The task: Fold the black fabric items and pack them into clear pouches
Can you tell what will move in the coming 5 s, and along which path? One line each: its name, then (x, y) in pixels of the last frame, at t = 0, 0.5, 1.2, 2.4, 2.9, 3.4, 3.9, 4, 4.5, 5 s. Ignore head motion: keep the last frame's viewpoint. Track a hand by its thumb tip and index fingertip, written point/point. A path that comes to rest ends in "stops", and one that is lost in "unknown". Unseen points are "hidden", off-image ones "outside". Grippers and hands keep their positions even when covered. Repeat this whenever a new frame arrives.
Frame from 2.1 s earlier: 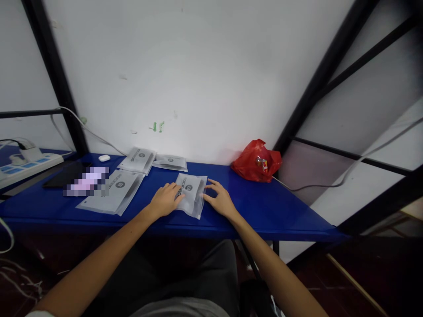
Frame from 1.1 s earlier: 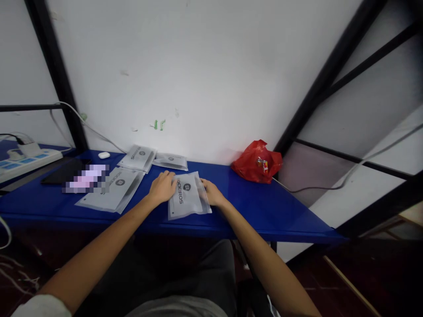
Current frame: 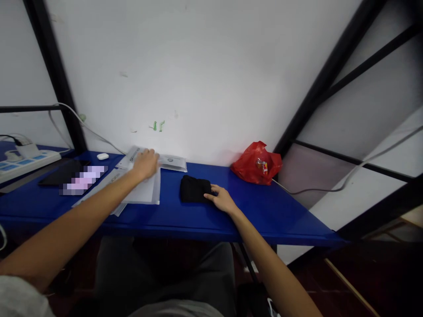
frosted Rockbros zip pouch: (145, 186) (130, 181) stops
black fabric item: (196, 189) (195, 189) (192, 187) (186, 185) (190, 195) (187, 194) (194, 193) stops
left hand: (160, 164)/(157, 161) (154, 189)/(157, 184) (175, 191)/(174, 186) (195, 196)/(193, 195) (173, 168)/(169, 164) (167, 178)/(166, 179) (174, 188)/(174, 186) (172, 185)/(172, 186) (172, 177)/(172, 180) (177, 198)/(176, 191)
right hand: (204, 195)/(202, 194) (204, 194)/(203, 194) (214, 192)/(215, 186) (214, 192)/(215, 187) (219, 187)/(216, 184) (209, 201)/(205, 196) (216, 190)/(215, 189) (216, 188)/(214, 187) (229, 194)/(229, 197) (208, 200)/(206, 190)

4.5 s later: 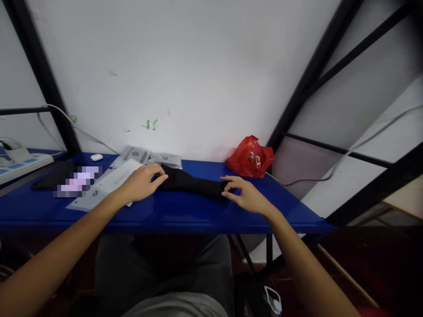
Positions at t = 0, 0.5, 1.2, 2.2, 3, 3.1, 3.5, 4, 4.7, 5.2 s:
left hand: (165, 174)/(166, 177) (172, 195)/(171, 188) (170, 180)/(170, 179) (177, 190)/(171, 180) (172, 186)/(169, 178) (172, 186)/(169, 178) (171, 206)/(170, 201) (160, 207)/(166, 205) (162, 205)/(165, 203) (163, 203)/(166, 202)
right hand: (223, 188)/(223, 191) (203, 195)/(202, 186) (210, 184)/(209, 185) (204, 189)/(208, 182) (204, 184)/(204, 179) (204, 184)/(205, 178) (200, 209)/(201, 202) (207, 207)/(201, 202) stops

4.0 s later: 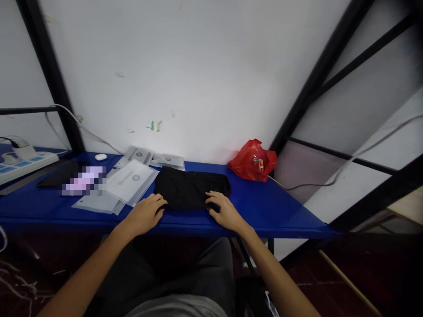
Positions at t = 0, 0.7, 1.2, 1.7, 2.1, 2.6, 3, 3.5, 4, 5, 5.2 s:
left hand: (164, 209)/(170, 206) (165, 207)/(168, 205) (166, 205)/(169, 203) (165, 205)/(167, 205) (162, 204)/(168, 200) (162, 201)/(166, 198) (158, 202)/(163, 200) (162, 192)/(159, 194) (160, 186)/(162, 184) (158, 197)/(165, 198) (160, 197)/(164, 200)
right hand: (210, 209)/(204, 205) (211, 210)/(205, 204) (211, 210)/(205, 205) (215, 212)/(206, 206) (216, 210)/(206, 205) (211, 208)/(206, 204) (214, 209)/(207, 205) (211, 197)/(213, 203) (206, 189)/(209, 189) (215, 205)/(208, 200) (217, 206)/(210, 204)

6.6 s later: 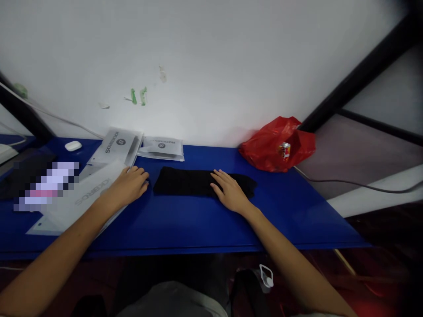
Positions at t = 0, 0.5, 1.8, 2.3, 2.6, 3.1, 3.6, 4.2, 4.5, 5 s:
frosted Rockbros zip pouch: (93, 195) (101, 172) (105, 189) stops
black fabric item: (200, 183) (201, 183) (191, 183) (203, 182) (198, 180) (190, 178) (184, 181) (192, 178) (192, 180) (182, 186)
left hand: (148, 182)/(149, 182) (145, 159)/(144, 165) (154, 167)/(147, 169) (185, 162)/(182, 154) (187, 183)/(189, 178) (173, 171)/(166, 174) (159, 169)/(156, 166) (200, 186)/(196, 178) (198, 199)/(200, 190) (165, 194)/(170, 191)
right hand: (212, 184)/(209, 174) (212, 185)/(210, 174) (225, 177)/(220, 172) (226, 177)/(221, 173) (210, 182)/(205, 171) (193, 184)/(188, 177) (213, 175)/(207, 170) (216, 178)/(213, 172) (216, 177)/(213, 170) (180, 176)/(172, 169)

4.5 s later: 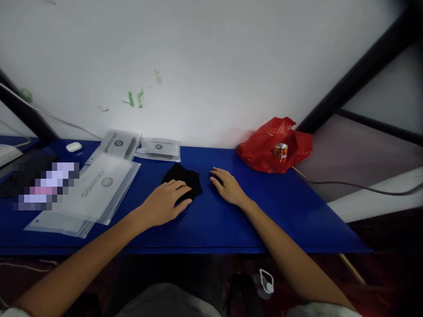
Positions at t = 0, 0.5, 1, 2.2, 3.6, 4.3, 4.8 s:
frosted Rockbros zip pouch: (99, 187) (99, 187) (86, 184) (158, 185) (172, 185) stops
black fabric item: (184, 180) (174, 186) (164, 187) (227, 193) (240, 206) (226, 193) (224, 190)
left hand: (190, 199)/(193, 190) (158, 194)/(163, 191) (121, 192)/(122, 190) (164, 196)/(172, 200) (154, 193)/(162, 190) (154, 192)/(163, 190) (157, 191)/(164, 190)
right hand: (210, 178)/(208, 171) (174, 176)/(166, 170) (164, 179)/(161, 172) (222, 193)/(223, 182) (178, 211)/(174, 199) (231, 208)/(226, 187) (231, 199)/(223, 188)

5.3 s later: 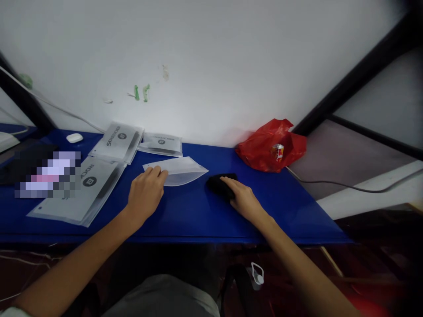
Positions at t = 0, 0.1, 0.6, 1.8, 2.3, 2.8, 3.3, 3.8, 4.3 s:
black fabric item: (221, 186) (221, 186) (189, 194) hidden (176, 185) (175, 184) (172, 188) (175, 183) (175, 181)
left hand: (160, 177)/(164, 177) (159, 176)/(162, 176) (168, 179)/(168, 183) (180, 189)/(189, 189) (163, 188)/(173, 185) (158, 189)/(169, 185) (154, 189)/(165, 182) (155, 202)/(166, 193) (152, 199)/(164, 195)
right hand: (237, 196)/(219, 178) (238, 196)/(220, 176) (201, 205)/(184, 184) unknown

